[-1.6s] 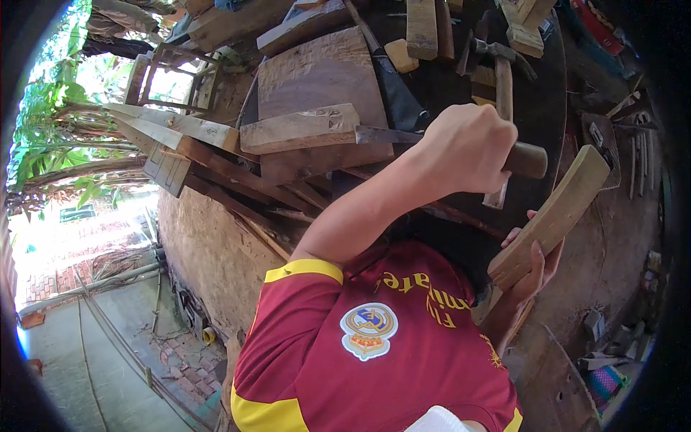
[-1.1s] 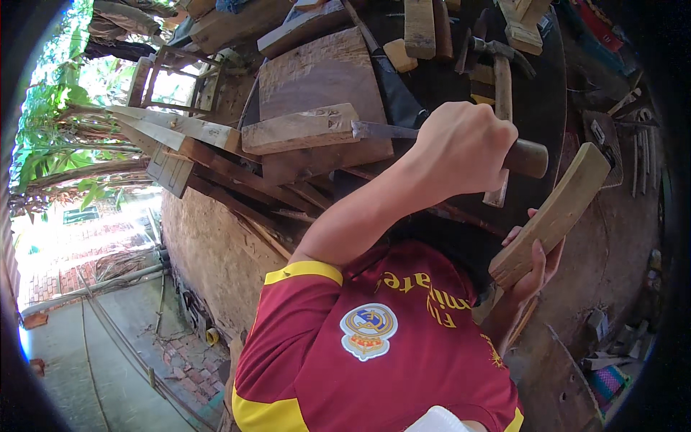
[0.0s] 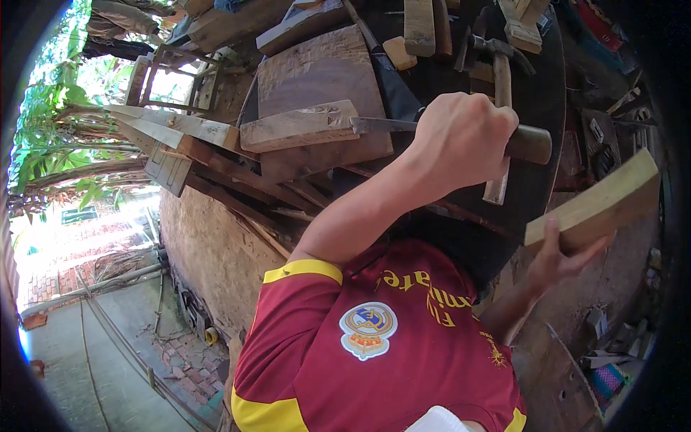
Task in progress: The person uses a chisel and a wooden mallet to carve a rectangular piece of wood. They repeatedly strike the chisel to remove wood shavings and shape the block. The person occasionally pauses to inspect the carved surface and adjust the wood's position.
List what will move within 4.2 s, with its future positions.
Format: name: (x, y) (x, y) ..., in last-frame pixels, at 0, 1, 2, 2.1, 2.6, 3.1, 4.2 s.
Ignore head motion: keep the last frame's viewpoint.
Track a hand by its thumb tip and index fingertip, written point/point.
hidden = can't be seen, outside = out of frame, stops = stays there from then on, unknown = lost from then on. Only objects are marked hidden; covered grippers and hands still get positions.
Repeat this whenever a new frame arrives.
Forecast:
long wooden mallet block: (596, 207) (589, 204) (550, 178) (569, 189) (577, 214) (576, 213) (594, 230)
left hand: (498, 154)/(489, 134) (492, 154)/(488, 136) (490, 150)/(486, 135) (490, 150)/(486, 134) (494, 144)/(488, 129) stops
right hand: (556, 218)/(606, 225) (543, 229)/(591, 219) (540, 233)/(590, 231) (528, 236)/(578, 216) (539, 246)/(586, 234) (537, 245)/(585, 234) (562, 231)/(603, 243)

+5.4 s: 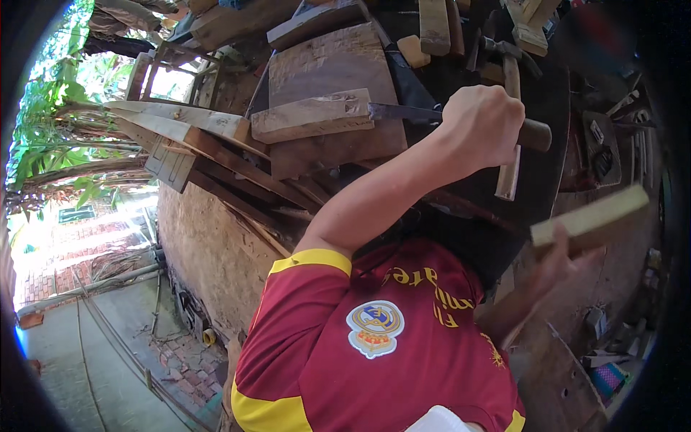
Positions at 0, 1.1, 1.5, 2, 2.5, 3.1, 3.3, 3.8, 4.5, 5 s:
wooden-handled chisel: (461, 121) (463, 116) (460, 115) (458, 116) (463, 117) (469, 111) (470, 109) (468, 109) (471, 103) (465, 99)
long wooden mallet block: (591, 219) (577, 188) (568, 180) (578, 209) (568, 212) (606, 226) (573, 167) (603, 206) (566, 158) (572, 160)
left hand: (505, 146)/(497, 131) (501, 137)/(497, 121) (499, 142)/(496, 125) (494, 142)/(492, 123) (497, 136)/(492, 121) (501, 130)/(495, 117) (500, 123)/(495, 110) (500, 124)/(494, 112) (497, 118)/(491, 104) (488, 116)/(486, 106)
right hand: (549, 231)/(589, 220) (545, 236)/(583, 220) (538, 234)/(578, 213) (546, 239)/(582, 226) (535, 248)/(568, 213) (573, 217)/(605, 234) (533, 217)/(583, 202) (569, 225)/(604, 229) (558, 208)/(600, 210) (555, 213)/(600, 198)

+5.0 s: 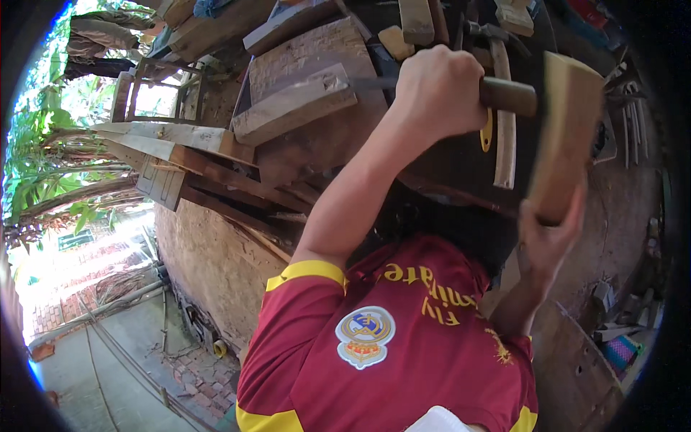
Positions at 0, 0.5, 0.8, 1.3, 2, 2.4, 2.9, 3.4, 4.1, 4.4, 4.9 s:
wooden-handled chisel: (445, 87) (443, 94) (444, 120) (437, 146) (463, 132) (458, 200) (459, 194) (450, 192) (430, 192) (402, 194) (430, 188)
long wooden mallet block: (564, 138) (565, 143) (571, 176) (529, 138) (490, 104) (492, 115) stops
carved rectangular wood piece: (294, 105) (294, 105) (294, 105) (294, 105) (303, 96) (308, 112) (316, 108) (314, 110) (309, 109) (313, 107) (323, 104)
left hand: (471, 103)/(467, 92) (469, 113)/(467, 99) (463, 139)/(458, 126) (452, 168)/(466, 144) (350, 114)/(317, 80) (336, 87)/(331, 95) (327, 60)/(326, 88) (323, 60)/(320, 86) (309, 59)/(310, 85) (306, 58)/(309, 82) (325, 63)/(318, 84)
right hand: (550, 194)/(595, 175) (529, 201)/(571, 173) (536, 211)/(574, 187) (515, 196)/(548, 153) (528, 147)/(531, 101) (468, 246)/(486, 215) (464, 235)/(481, 223) (450, 226)/(464, 212) (432, 237)/(443, 222) (390, 236)/(404, 223) (422, 249)/(437, 242)

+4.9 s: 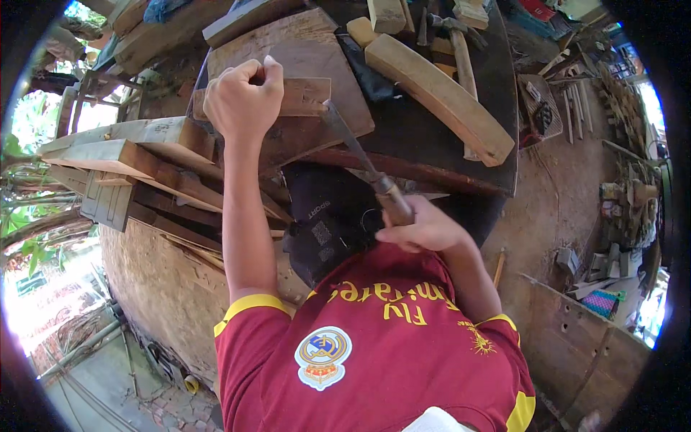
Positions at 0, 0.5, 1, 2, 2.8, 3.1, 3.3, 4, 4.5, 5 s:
wooden-handled chisel: (378, 178) (374, 203) (413, 177) (385, 175) (543, 114) (522, 76) (457, 27) outside outside outside
carved rectangular wood piece: (266, 98) (257, 115) (264, 113) (258, 101) (274, 88) (280, 88) (284, 87) (284, 88) (281, 90) (214, 101)
left hand: (268, 60)/(260, 83) (257, 85)/(248, 107) (268, 78)/(259, 98) (260, 67)/(257, 80) (278, 50)/(275, 62) (285, 50)/(280, 63) (289, 49)/(284, 63) (291, 52)/(282, 65) (300, 55)/(276, 67) (295, 55)/(270, 54)
right hand: (379, 240)/(392, 232) (384, 245)/(390, 224) (440, 213)/(434, 188) (395, 229)/(413, 190) (612, 226)/(611, 167) unknown

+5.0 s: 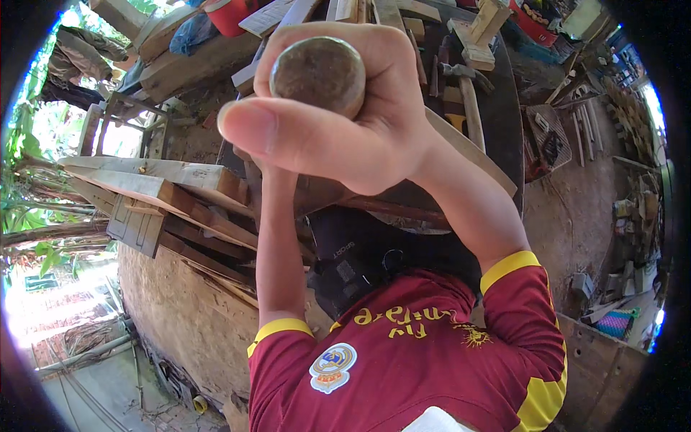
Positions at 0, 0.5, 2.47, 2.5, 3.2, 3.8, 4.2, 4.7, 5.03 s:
wooden-handled chisel: (317, 80) (314, 70) (308, 88) (303, 85) (313, 73) (309, 72) (292, 86) (282, 83) (271, 90)
long wooden mallet block: (470, 149) (470, 149) (470, 149) (470, 149) (524, 64) (515, 93) (465, 32) outside outside
carved rectangular wood piece: (243, 149) (241, 147) (285, 149) stops
left hand: (314, 110)/(291, 108) (312, 106)/(286, 92) (381, 100)/(358, 112) (376, 98)/(352, 109) (363, 92)/(344, 100) (363, 92)/(347, 95) (348, 92)/(327, 97) (332, 88)/(312, 91) (322, 90)/(299, 96)
right hand: (243, 138)/(280, 127) (238, 122)/(274, 118) (414, 149)/(425, 99) (422, 158)/(432, 111) (495, 50)/outside (467, 43)/outside unknown

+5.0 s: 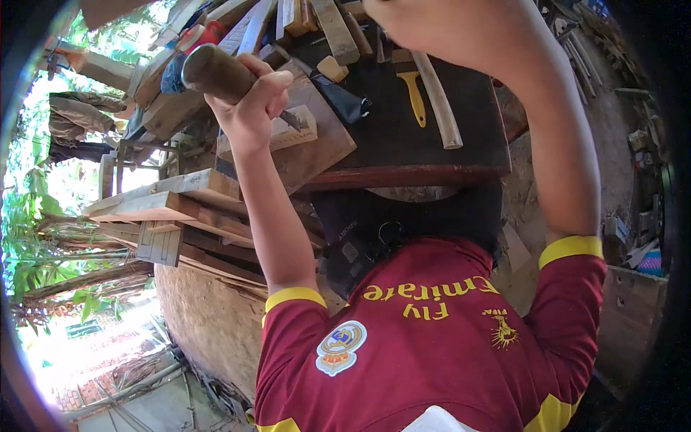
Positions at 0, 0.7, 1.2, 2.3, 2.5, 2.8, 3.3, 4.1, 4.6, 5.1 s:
wooden-handled chisel: (238, 85) (240, 95) (236, 108) (186, 176) (253, 145) (260, 153) (280, 152) (273, 168) (398, 224) (435, 246)
long wooden mallet block: (113, 9) (126, 64) (141, 102) (413, 84) (395, 108) (394, 102) (421, 112) (424, 108) (423, 106) (412, 109)
carved rectangular wood piece: (268, 134) (268, 134) (268, 134) (268, 134) (266, 132) (269, 137) (277, 137) (287, 156) (278, 155) (266, 155)
left hand: (281, 73)/(263, 84) (284, 80)/(266, 93) (270, 81)/(252, 94) (214, 143)/(212, 153) (271, 131)/(256, 124) (285, 138)/(266, 131) (299, 135)/(285, 125) (306, 157)/(288, 141) (444, 225)/(439, 202) (492, 268)/(492, 238)

